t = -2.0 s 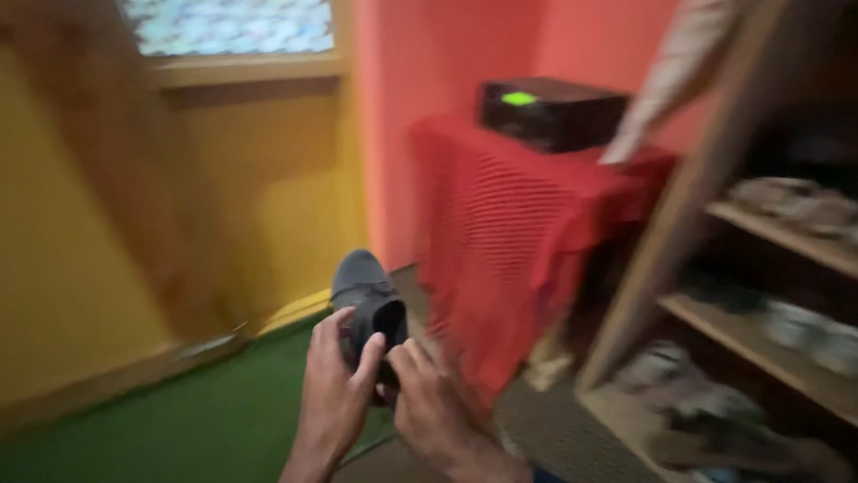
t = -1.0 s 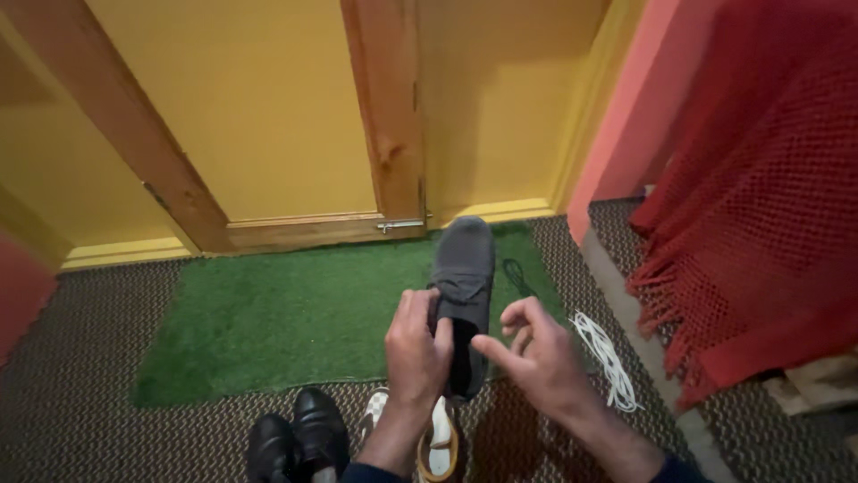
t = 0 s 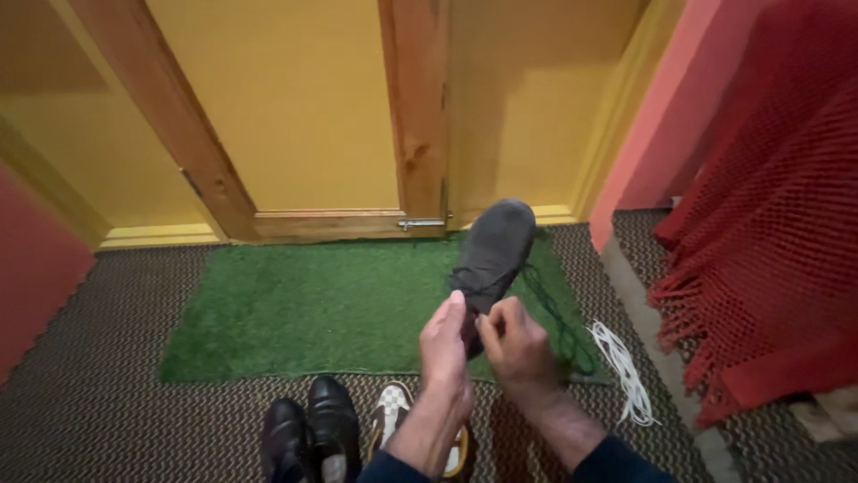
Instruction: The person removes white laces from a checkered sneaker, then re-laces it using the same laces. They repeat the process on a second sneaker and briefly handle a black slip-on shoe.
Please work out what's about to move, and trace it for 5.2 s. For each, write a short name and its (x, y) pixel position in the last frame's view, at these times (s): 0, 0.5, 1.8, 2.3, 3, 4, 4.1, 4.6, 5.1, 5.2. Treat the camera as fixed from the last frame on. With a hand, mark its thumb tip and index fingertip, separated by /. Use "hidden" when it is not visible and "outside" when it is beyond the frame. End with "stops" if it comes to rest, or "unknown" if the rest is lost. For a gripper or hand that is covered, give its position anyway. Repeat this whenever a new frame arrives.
black shoelace: (473, 288) (474, 284) (468, 281) (488, 281) (487, 302) (475, 313) (465, 314) (471, 317) (488, 304) (490, 302)
left hand: (457, 298)/(475, 300) (462, 293)/(465, 288) (439, 287)/(446, 283) (481, 301)/(483, 291) (466, 291)/(464, 298) (439, 283)/(456, 304) (432, 285)/(449, 313) (454, 293)/(458, 298) (482, 305)/(488, 315) (481, 306)/(492, 313)
right hand: (482, 318)/(497, 317) (499, 307)/(507, 281) (566, 284)/(572, 270) (494, 305)/(503, 292) (507, 322)/(521, 341) (542, 281)/(530, 297) (535, 284)/(530, 283) (498, 323)/(499, 296) (505, 302)/(513, 296) (506, 301)/(514, 296)

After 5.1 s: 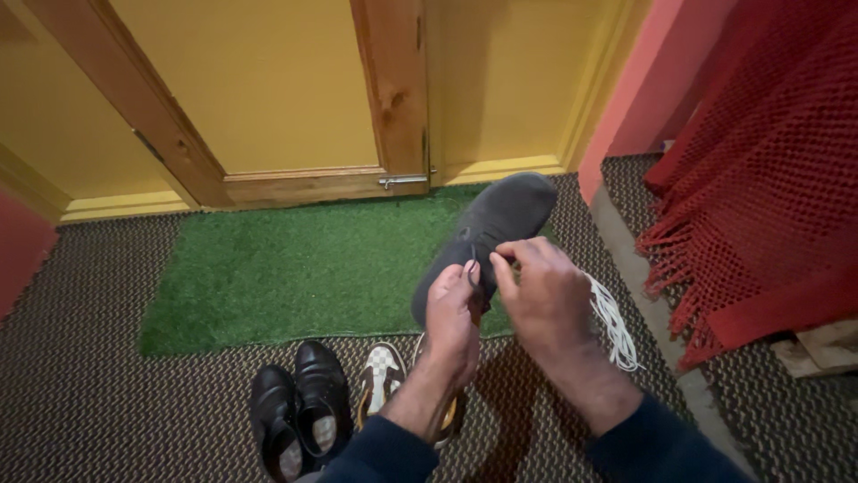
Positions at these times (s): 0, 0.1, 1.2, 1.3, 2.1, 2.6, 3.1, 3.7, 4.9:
dark grey suede shoe: (484, 241) (487, 240) (489, 244) (487, 246) (492, 246) (489, 261) (498, 262) (492, 233) (503, 254)
black shoelace: (477, 262) (480, 260) (493, 267) (493, 266) (487, 270) (497, 278) (511, 267) (479, 263) (503, 261)
left hand: (472, 264)/(478, 274) (471, 264)/(482, 272) (467, 243)/(486, 274) (471, 244)/(484, 281) (447, 246)/(466, 249) (468, 259)/(474, 276) (473, 264)/(474, 280) (453, 251)/(454, 264) (473, 261)/(482, 286)
right hand: (495, 259)/(503, 253) (496, 258)/(505, 253) (511, 248)/(511, 273) (517, 248)/(509, 271) (503, 265)/(504, 251) (505, 254)/(505, 264) (518, 248)/(511, 245) (492, 279)/(493, 269) (523, 241)/(520, 241)

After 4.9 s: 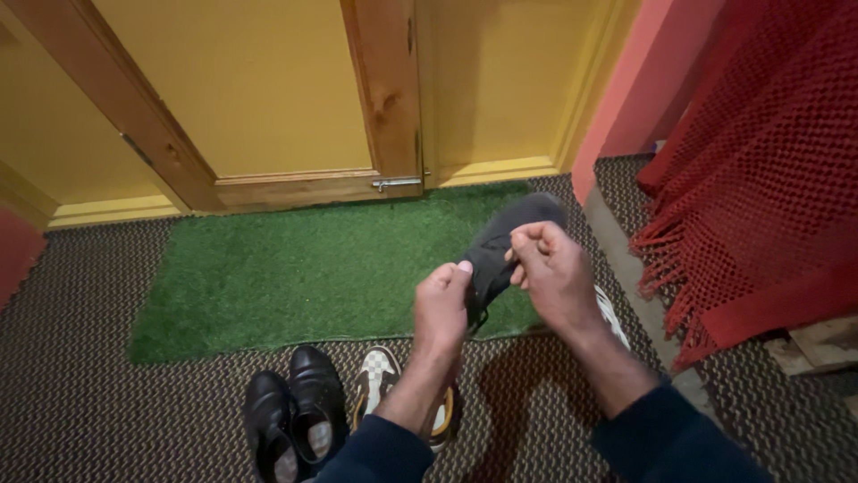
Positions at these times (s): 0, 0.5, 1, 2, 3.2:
dark grey suede shoe: (496, 255) (484, 237) (485, 252) (492, 259) (488, 248)
left hand: (466, 263)/(475, 288) (451, 254)/(463, 275) (458, 258)/(454, 279) (459, 264)/(475, 274) (458, 260)/(468, 281)
right hand: (515, 241)/(512, 242) (493, 272)/(501, 263) (525, 240)/(529, 243) (494, 264)/(506, 260) (497, 266)/(498, 257)

